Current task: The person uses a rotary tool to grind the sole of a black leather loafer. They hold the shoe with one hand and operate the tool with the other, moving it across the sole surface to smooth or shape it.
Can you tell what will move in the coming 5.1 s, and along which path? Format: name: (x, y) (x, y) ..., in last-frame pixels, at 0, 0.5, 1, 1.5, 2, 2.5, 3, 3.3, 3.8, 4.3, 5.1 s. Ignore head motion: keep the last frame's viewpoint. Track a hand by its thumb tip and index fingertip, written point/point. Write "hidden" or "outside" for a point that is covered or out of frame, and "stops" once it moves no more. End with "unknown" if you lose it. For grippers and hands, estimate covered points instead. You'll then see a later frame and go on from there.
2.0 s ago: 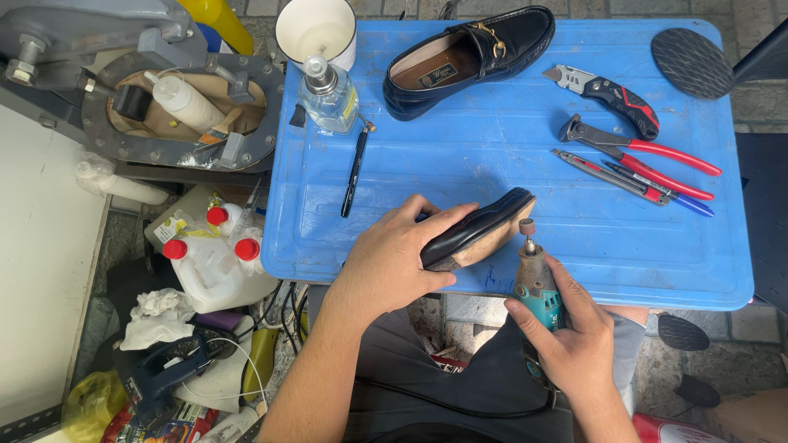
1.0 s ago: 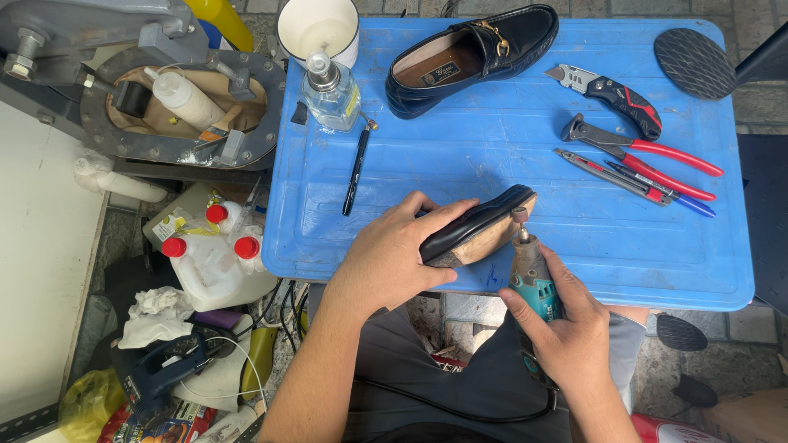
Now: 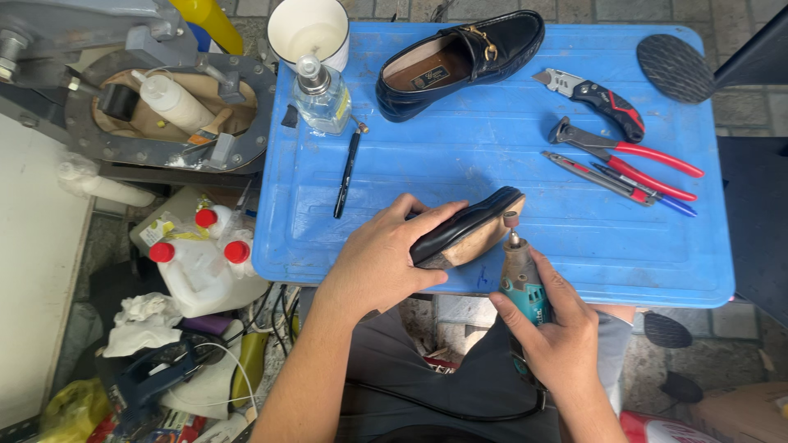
teal rotary tool: (524, 297) (518, 302) (523, 295) (501, 307) (507, 304) (505, 305) (514, 313) (501, 309) (493, 313) (491, 315) (506, 310)
right hand: (493, 300)/(533, 251) (488, 307)/(522, 255) (491, 299)/(531, 250) (474, 313)/(507, 259) (475, 308)/(515, 257) (472, 310)/(511, 258) (487, 317)/(519, 262) (473, 310)/(504, 257) (467, 318)/(496, 261) (463, 316)/(493, 261) (479, 313)/(507, 258)

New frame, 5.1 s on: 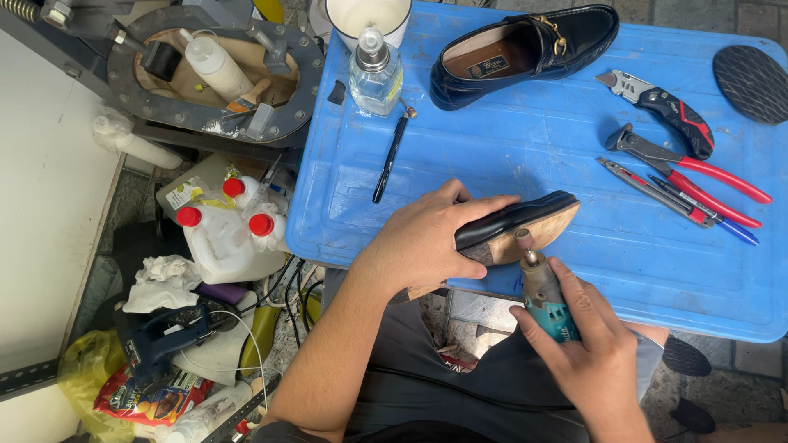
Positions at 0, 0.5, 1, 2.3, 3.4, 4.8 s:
teal rotary tool: (548, 311) (535, 312) (528, 313) (532, 314) (547, 304) (541, 306)
right hand: (517, 312)/(555, 258) (506, 315)/(538, 260) (498, 315)/(529, 259) (503, 316)/(539, 260) (515, 304)/(560, 255) (509, 305)/(554, 255)

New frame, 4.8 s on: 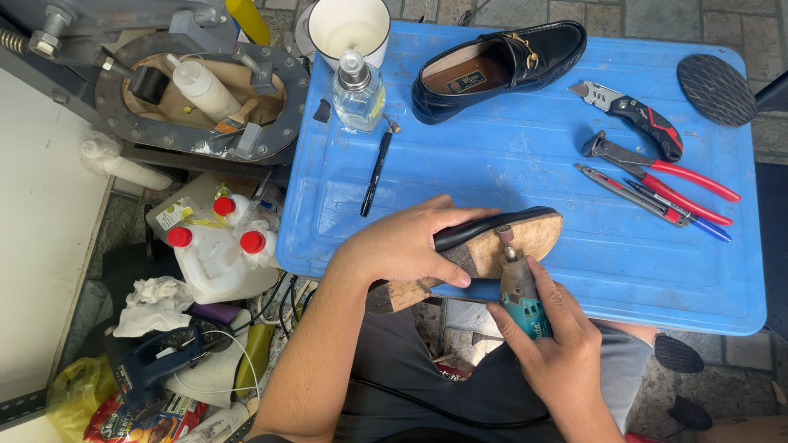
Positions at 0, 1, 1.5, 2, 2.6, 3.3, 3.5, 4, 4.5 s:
teal rotary tool: (524, 309) (523, 308) (509, 314) (518, 311) (518, 311) (511, 315) (527, 309) (533, 308) (516, 315)
right hand: (494, 309)/(534, 258) (490, 308)/(532, 259) (480, 317)/(517, 262) (486, 312)/(526, 259) (487, 312)/(529, 262) (483, 316)/(521, 263) (496, 310)/(538, 261) (501, 309)/(544, 260) (487, 317)/(525, 264)

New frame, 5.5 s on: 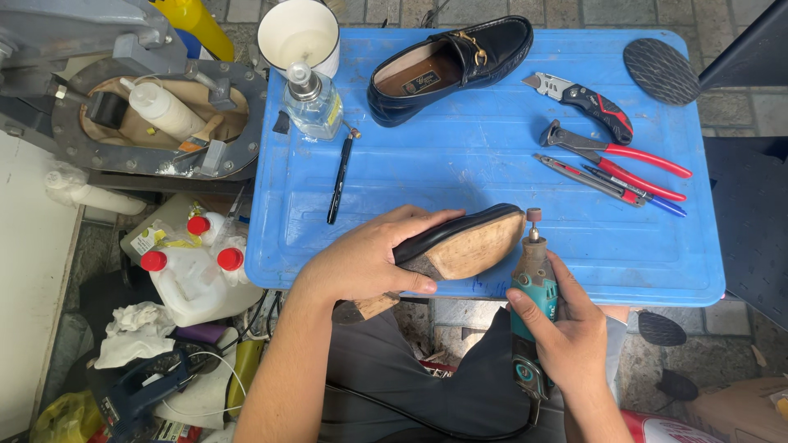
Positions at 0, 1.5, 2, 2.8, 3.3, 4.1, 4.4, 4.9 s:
teal rotary tool: (533, 298) (524, 299) (523, 299) (530, 299) (525, 302) (513, 306) stops
right hand: (512, 295)/(541, 254) (498, 299)/(533, 252) (494, 300)/(534, 253) (500, 302)/(540, 255) (494, 305)/(533, 256) (484, 309)/(524, 258) stops

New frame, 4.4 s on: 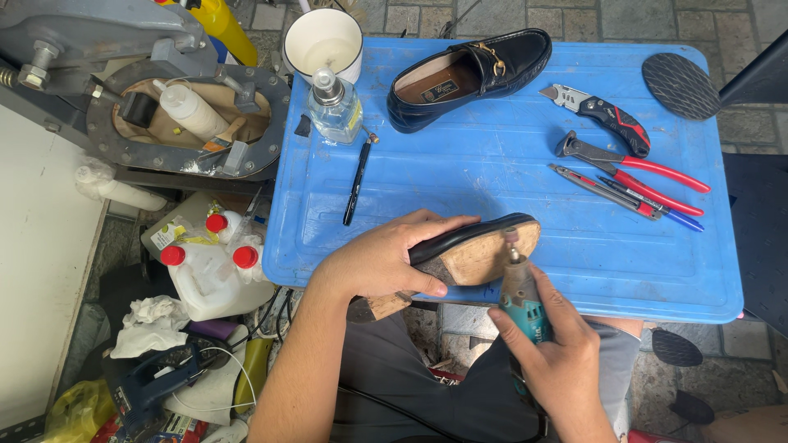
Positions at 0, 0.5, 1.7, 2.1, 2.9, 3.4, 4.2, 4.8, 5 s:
black leather loafer: (461, 257) (460, 258) (460, 256) (461, 257) (459, 257) (460, 257) (461, 243) (446, 227) (437, 212)
teal rotary tool: (523, 313) (525, 311) (503, 314) (509, 314) (491, 317) (495, 317) (558, 277) stops
left hand: (441, 303)/(476, 220) (442, 304)/(477, 221) (442, 303)/(478, 219) (441, 302)/(476, 219) (443, 301)/(475, 218) (443, 299)/(475, 218) (479, 210)/(452, 215) (444, 271)/(449, 182) (430, 237)/(428, 159)
right hand: (494, 314)/(537, 267) (493, 314)/(536, 265) (477, 316)/(517, 268) (476, 316)/(518, 267) (463, 320)/(501, 266) (464, 319)/(502, 266) (557, 257)/(564, 213) (562, 259)/(558, 223) (563, 259)/(561, 221)

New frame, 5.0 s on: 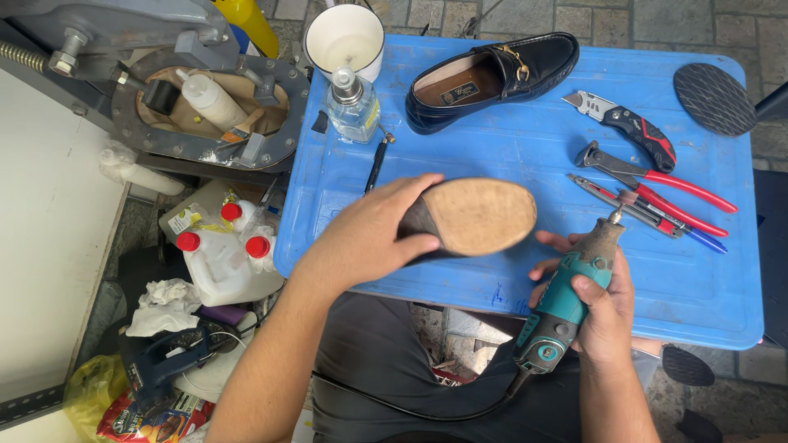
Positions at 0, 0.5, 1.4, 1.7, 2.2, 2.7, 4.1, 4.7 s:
black leather loafer: (449, 221) (441, 249) (444, 261) (436, 260) (436, 276) stops
teal rotary tool: (570, 297) (569, 304) (526, 329) (528, 323) (541, 329) (526, 316) (523, 314) (511, 323)
left hand: (441, 247)/(444, 167) (425, 264)/(434, 215) (434, 296)/(415, 238) (443, 309)/(403, 243) (444, 324)/(409, 261) (446, 326)/(422, 265) stops
right hand: (576, 278)/(576, 237) (575, 292)/(575, 247) (505, 317)/(535, 276) (506, 317)/(532, 273) (516, 333)/(544, 283) (499, 324)/(531, 270) (495, 324)/(526, 265) (481, 331)/(510, 271)

